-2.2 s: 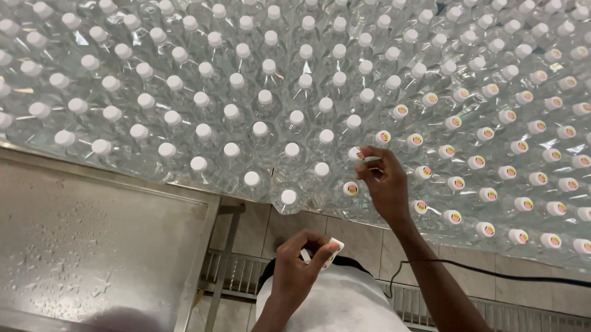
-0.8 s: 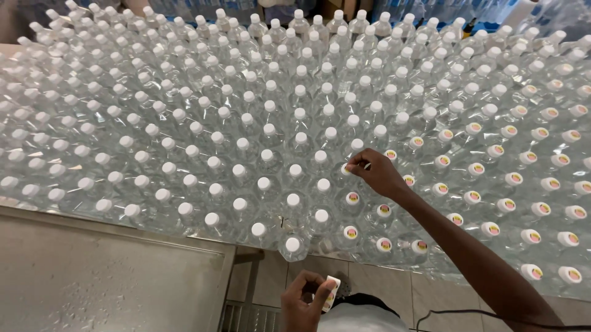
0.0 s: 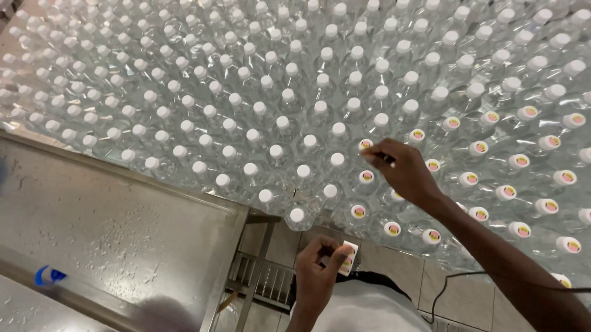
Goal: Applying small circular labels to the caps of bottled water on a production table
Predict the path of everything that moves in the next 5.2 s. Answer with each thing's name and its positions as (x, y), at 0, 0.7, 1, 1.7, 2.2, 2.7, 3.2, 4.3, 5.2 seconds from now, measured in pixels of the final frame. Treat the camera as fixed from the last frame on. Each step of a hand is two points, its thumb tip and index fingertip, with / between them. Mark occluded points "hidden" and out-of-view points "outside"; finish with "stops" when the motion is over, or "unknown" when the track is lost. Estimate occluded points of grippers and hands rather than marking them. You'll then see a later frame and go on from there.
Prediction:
white strip of round labels: (348, 257) (332, 247) (322, 260) (338, 257) (348, 261) (355, 249) (350, 247) (342, 252) (309, 266)
round pink and yellow label: hidden hidden hidden hidden hidden hidden hidden (351, 253) (384, 121)
left hand: (349, 247)/(341, 256) (334, 244)/(335, 239) (332, 253)/(317, 257) (340, 254)/(340, 246) (354, 255)/(342, 257) (357, 252)/(354, 244) (353, 252)/(343, 253) (345, 253)/(340, 250) (312, 258)/(302, 265)
right hand: (365, 160)/(363, 160) (338, 247)/(335, 237) (338, 255)/(338, 252) (349, 258)/(353, 240) (358, 263)/(367, 234) (367, 253)/(376, 231) (360, 253)/(371, 229) (352, 258)/(364, 227) (384, 118)/(392, 96)

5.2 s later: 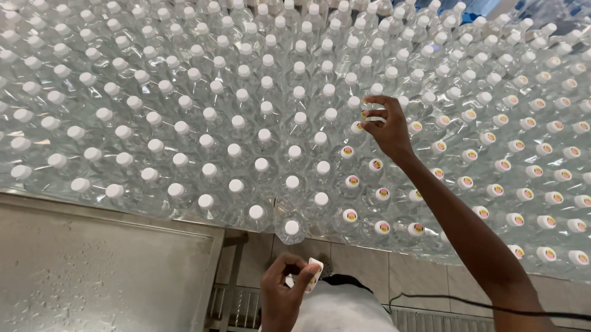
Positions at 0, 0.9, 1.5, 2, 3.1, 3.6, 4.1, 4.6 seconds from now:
right hand: (362, 122)/(367, 101) (376, 104)/(382, 88) (384, 110)/(390, 92) (383, 110)/(383, 95) (401, 91)/(409, 73) (356, 96)/(358, 87) stops

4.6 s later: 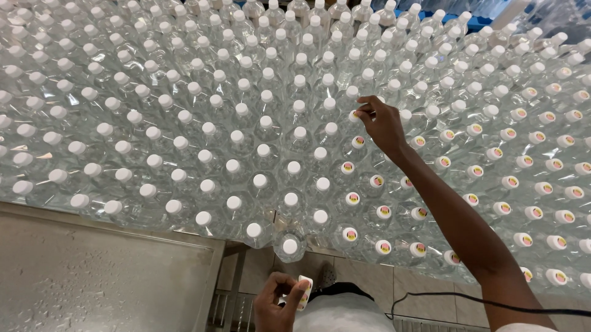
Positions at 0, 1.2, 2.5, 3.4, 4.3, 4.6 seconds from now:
white strip of round labels: (305, 290) (298, 295) (320, 282) (342, 285) (348, 282) (348, 286)
left hand: (305, 281)/(297, 290) (298, 286)/(290, 296) (319, 279)/(312, 279) (346, 288)/(338, 263) (351, 293)/(343, 262) (352, 288)/(344, 281)
right hand: (357, 113)/(358, 103) (335, 125)/(338, 127) (324, 283)/(319, 271) (352, 288)/(354, 268) (359, 285)/(366, 252) (365, 285)/(371, 261)

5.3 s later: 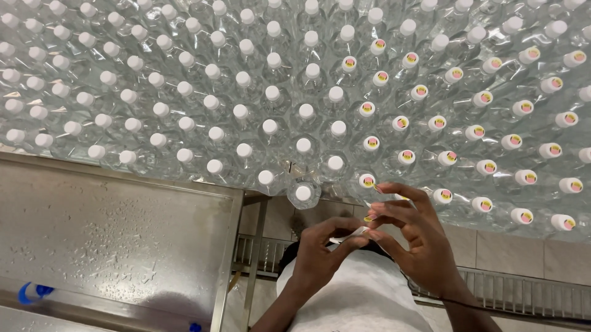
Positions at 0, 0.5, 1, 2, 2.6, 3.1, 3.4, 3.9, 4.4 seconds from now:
white strip of round labels: (359, 233) (340, 236) (318, 240) (311, 241) (305, 288) (296, 296) (294, 299) (274, 291) (249, 281)
round pink and yellow label: hidden (349, 218) (336, 160) stops
left hand: (367, 240)/(364, 226) (346, 235)/(336, 242) (320, 237)/(315, 244) (313, 237)/(308, 245) (248, 330)/(251, 328) unknown
right hand: (372, 234)/(374, 208) (353, 213)/(352, 193) (335, 161)/(334, 143) (339, 125)/(344, 111) (338, 119)/(333, 108) (336, 91)/(343, 72) (339, 88)/(344, 71) (333, 78)/(333, 65) (313, 67)/(317, 69)

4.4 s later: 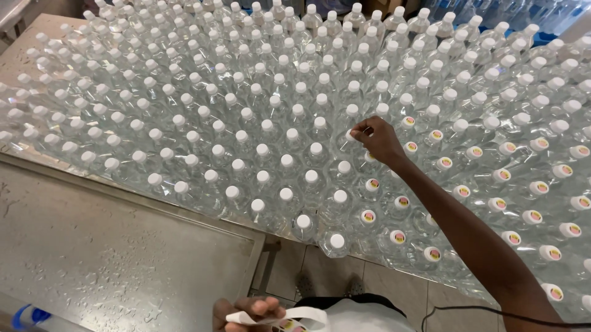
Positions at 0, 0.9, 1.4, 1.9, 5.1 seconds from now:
white strip of round labels: (288, 320) (336, 265) (359, 265) (366, 270) (296, 309)
left hand: (230, 323)/(241, 323) (336, 263)/(325, 274) (359, 265)/(357, 260) (374, 273)/(359, 277) (290, 312)/(288, 297)
right hand: (352, 132)/(354, 134) (344, 269)/(334, 252) (366, 262)/(364, 255) (379, 274)/(377, 255) unknown

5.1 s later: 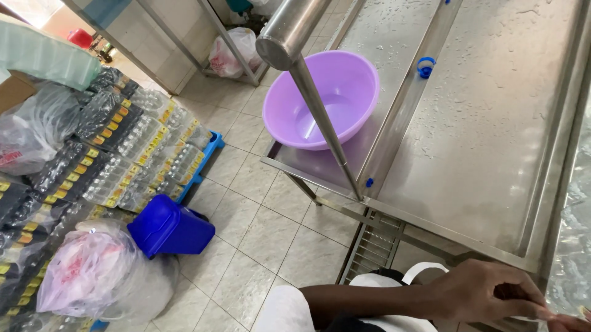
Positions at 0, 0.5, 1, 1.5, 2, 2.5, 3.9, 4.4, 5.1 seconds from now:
white strip of round labels: (536, 321) (549, 331) (538, 323) outside outside outside outside outside outside
left hand: (542, 316)/(542, 310) (547, 323)/(547, 314) (547, 313)/(539, 310) outside outside outside outside/(526, 325) outside outside

